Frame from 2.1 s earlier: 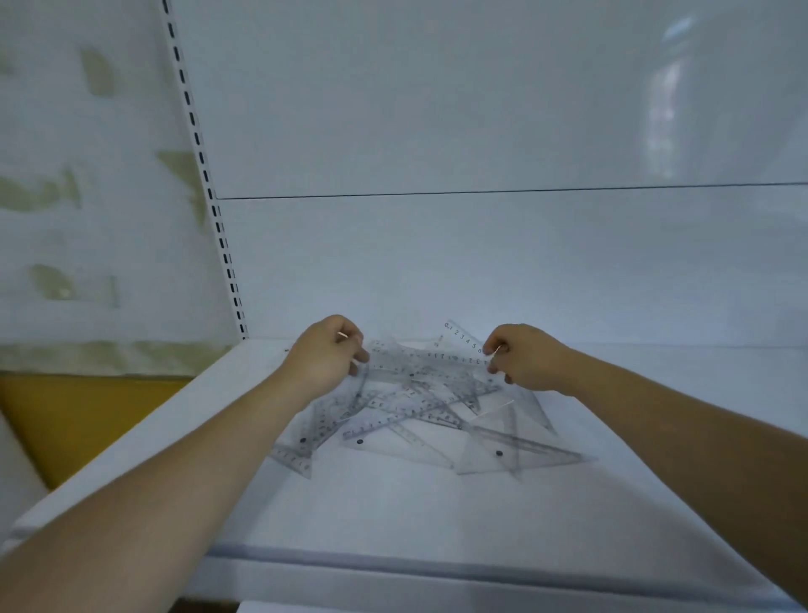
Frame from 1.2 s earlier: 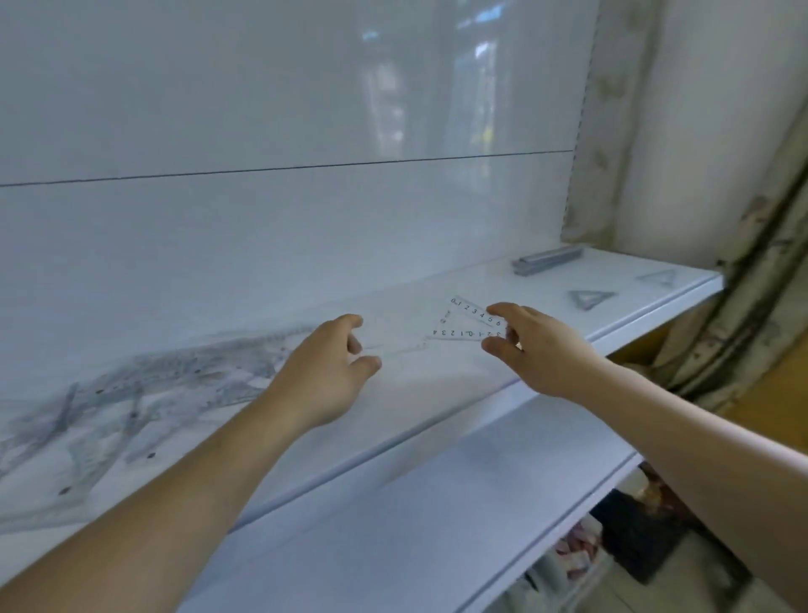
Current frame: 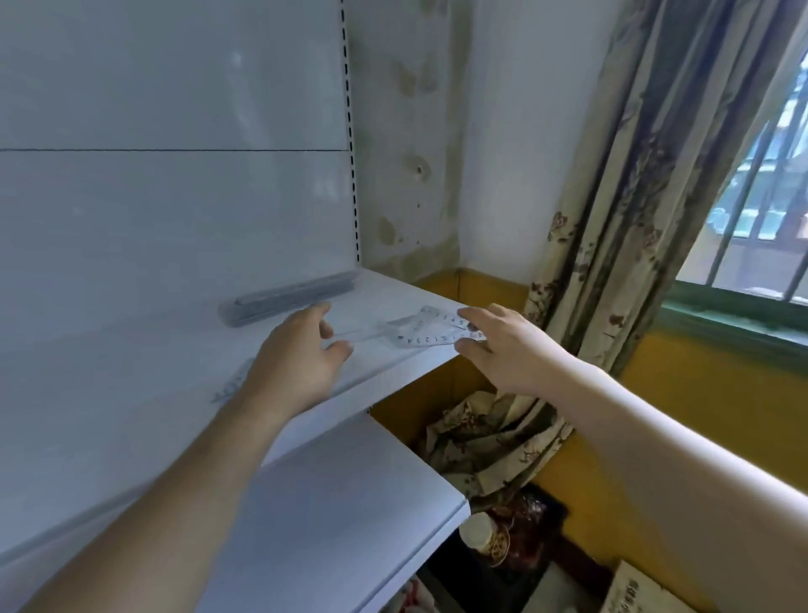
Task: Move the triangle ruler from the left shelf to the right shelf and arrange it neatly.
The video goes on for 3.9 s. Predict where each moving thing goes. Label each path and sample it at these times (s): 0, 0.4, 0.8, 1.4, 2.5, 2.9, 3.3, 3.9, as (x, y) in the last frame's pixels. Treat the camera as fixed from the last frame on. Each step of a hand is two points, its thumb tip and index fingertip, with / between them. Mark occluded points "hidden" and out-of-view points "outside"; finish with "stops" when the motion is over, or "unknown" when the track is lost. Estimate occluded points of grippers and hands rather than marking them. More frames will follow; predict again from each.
clear triangle ruler with black numbers: (436, 330) (410, 322) (434, 318) (433, 317) hidden hidden hidden hidden
clear triangle ruler with faint markings: (353, 326) (344, 305) (392, 309) (314, 349) hidden hidden hidden hidden
left hand: (346, 332)/(325, 293) (334, 323)/(313, 283) (350, 334)/(314, 304) (255, 381)/(222, 359) outside unknown
right hand: (452, 334)/(455, 300) (411, 324)/(395, 311) (405, 334)/(378, 307) (376, 342)/(352, 325) outside outside outside outside

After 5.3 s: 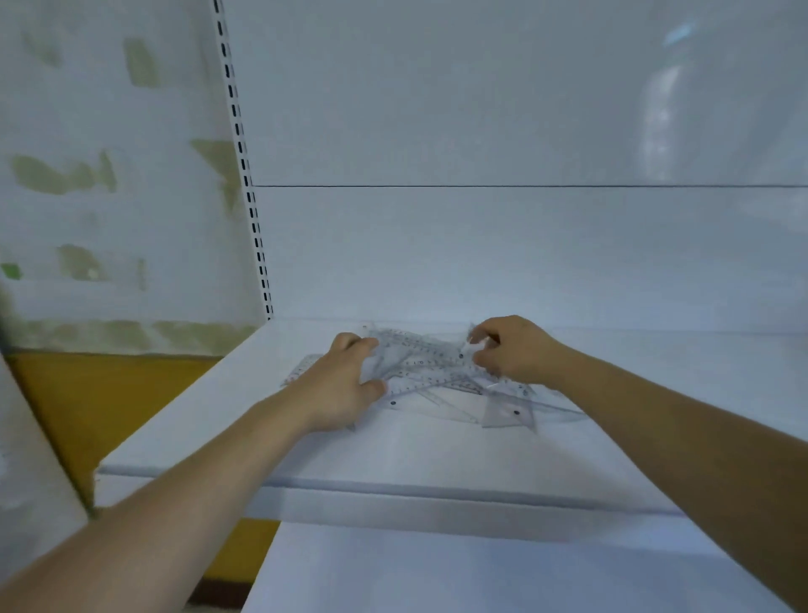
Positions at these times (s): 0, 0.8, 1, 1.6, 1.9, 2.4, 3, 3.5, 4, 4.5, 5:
clear triangle ruler with a small dot: (477, 351) (744, 375) outside outside outside outside outside outside hidden hidden hidden
clear triangle ruler with faint markings: (376, 363) (637, 371) outside outside outside outside outside outside hidden hidden hidden
left hand: (390, 380)/(377, 334) (643, 386)/(638, 335) outside outside outside outside outside outside outside (532, 458)/(490, 416) (378, 374)/(352, 367)
right hand: (476, 353)/(470, 341) (715, 388)/(721, 323) outside outside outside outside outside outside outside (572, 396)/(543, 361) (430, 347)/(441, 344)

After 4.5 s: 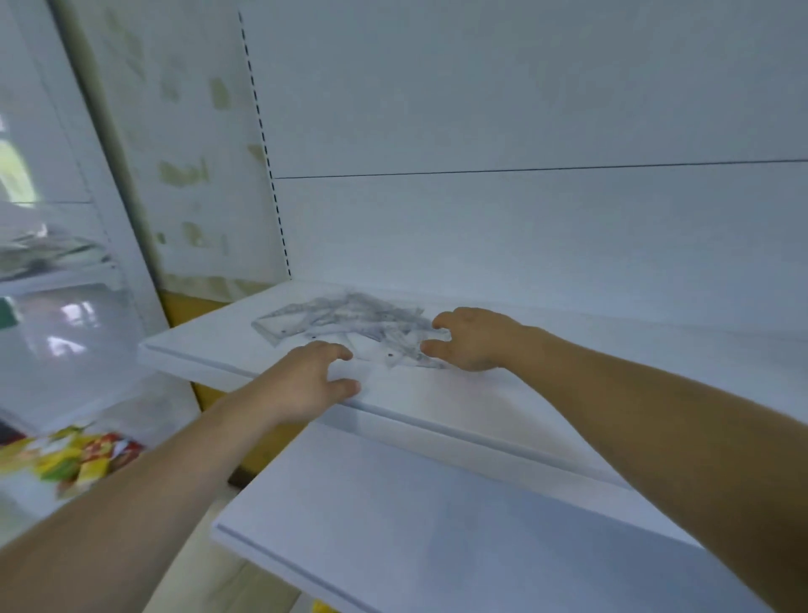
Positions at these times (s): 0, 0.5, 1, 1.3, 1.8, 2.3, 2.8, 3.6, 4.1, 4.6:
clear triangle ruler with black numbers: hidden hidden (375, 288) (377, 270) (418, 286) (609, 383) outside outside outside outside
clear triangle ruler with black numbers: hidden hidden hidden (334, 297) (358, 280) (498, 339) outside outside outside outside
left hand: (361, 378)/(356, 349) (318, 318)/(308, 313) (341, 308)/(345, 292) (339, 295)/(334, 301) (357, 282)/(366, 263) (488, 339)/(519, 313) outside outside outside outside
right hand: (419, 344)/(431, 320) (369, 305)/(394, 308) (383, 282)/(387, 284) (393, 266)/(392, 272) (406, 293)/(430, 288) (580, 391)/(653, 352) outside outside outside outside

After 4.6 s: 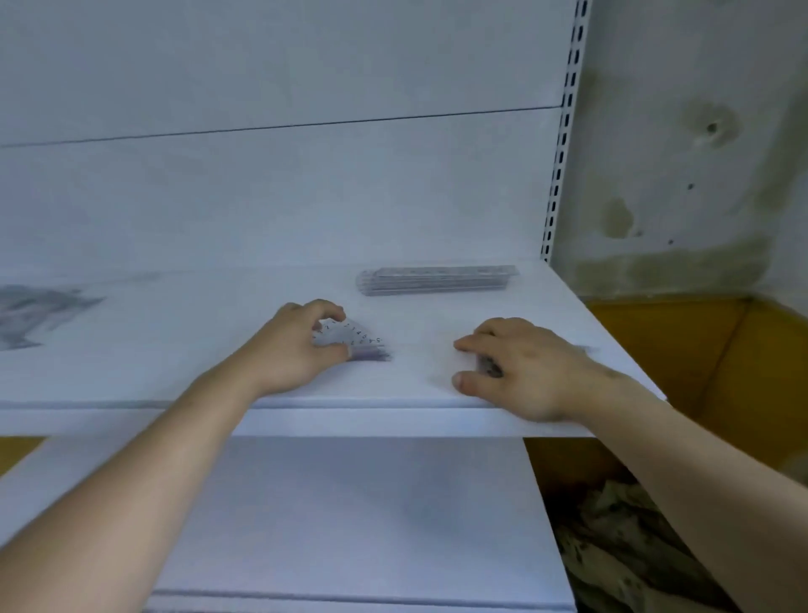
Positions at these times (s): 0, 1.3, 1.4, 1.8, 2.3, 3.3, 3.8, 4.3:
clear triangle ruler with black numbers: (346, 337) hidden hidden hidden hidden hidden hidden (324, 350)
clear triangle ruler with a small dot: hidden hidden hidden hidden hidden (21, 272) (29, 263) outside
left hand: (353, 349)/(349, 315) (50, 370)/(58, 330) outside/(0, 332) outside outside outside outside outside
right hand: (448, 371)/(448, 332) (104, 318)/(149, 295) (54, 314)/(104, 289) outside/(11, 275) outside/(40, 293) (14, 258)/(19, 255) (5, 272)/(41, 236) outside/(0, 257)

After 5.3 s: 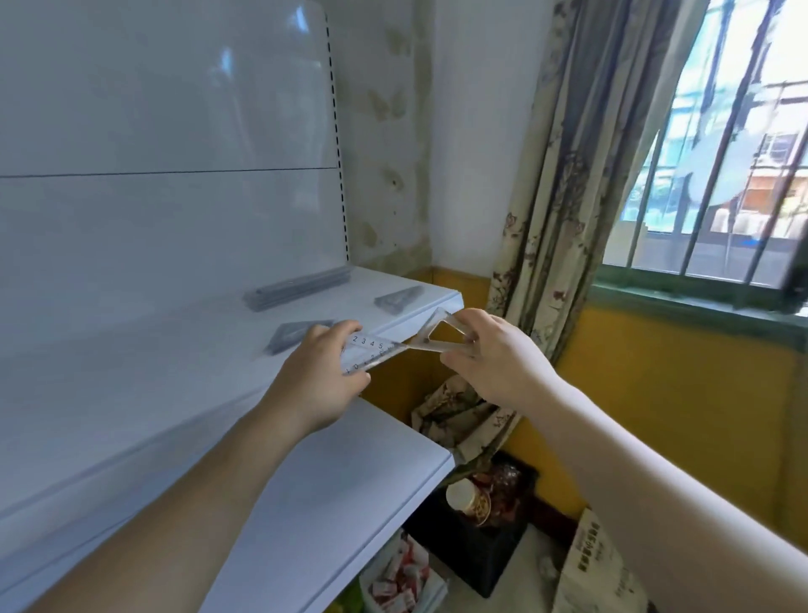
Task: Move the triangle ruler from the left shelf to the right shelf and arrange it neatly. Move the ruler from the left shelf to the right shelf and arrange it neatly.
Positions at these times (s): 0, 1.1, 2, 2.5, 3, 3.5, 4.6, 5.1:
clear triangle ruler with a small dot: (442, 332) (396, 302) (394, 300) hidden hidden hidden hidden hidden
clear triangle ruler with black numbers: (367, 350) (359, 302) (307, 326) stops
left hand: (368, 365)/(362, 315) (358, 311)/(337, 280) (303, 337)/(281, 321) (258, 365)/(220, 347) outside outside outside outside
right hand: (440, 342)/(453, 306) (400, 303)/(376, 291) (372, 312)/(358, 303) (297, 317)/(278, 303) outside outside outside outside

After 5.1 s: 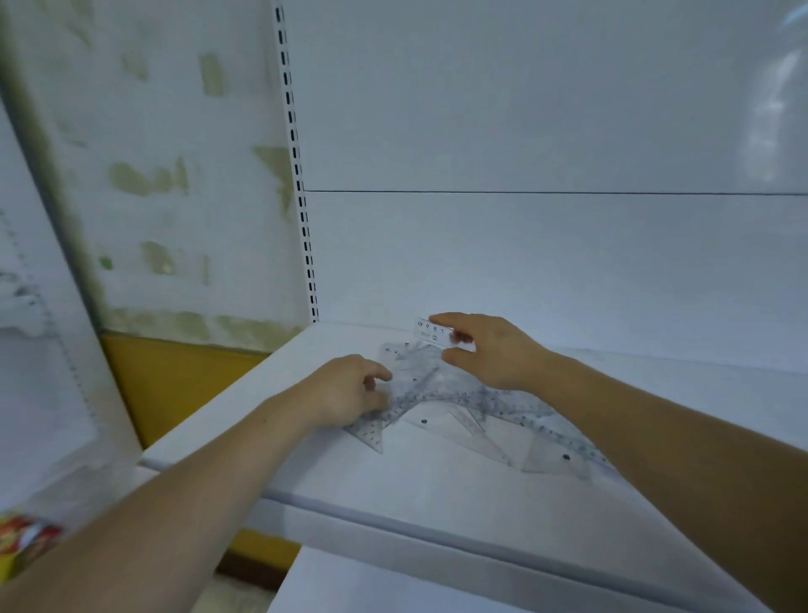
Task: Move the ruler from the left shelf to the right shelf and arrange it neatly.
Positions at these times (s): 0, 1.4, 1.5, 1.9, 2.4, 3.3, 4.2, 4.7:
clear straight ruler: (442, 334) outside outside hidden outside outside outside hidden
left hand: (388, 395)/(390, 374) outside outside outside outside outside outside outside
right hand: (440, 346)/(428, 309) outside outside unknown

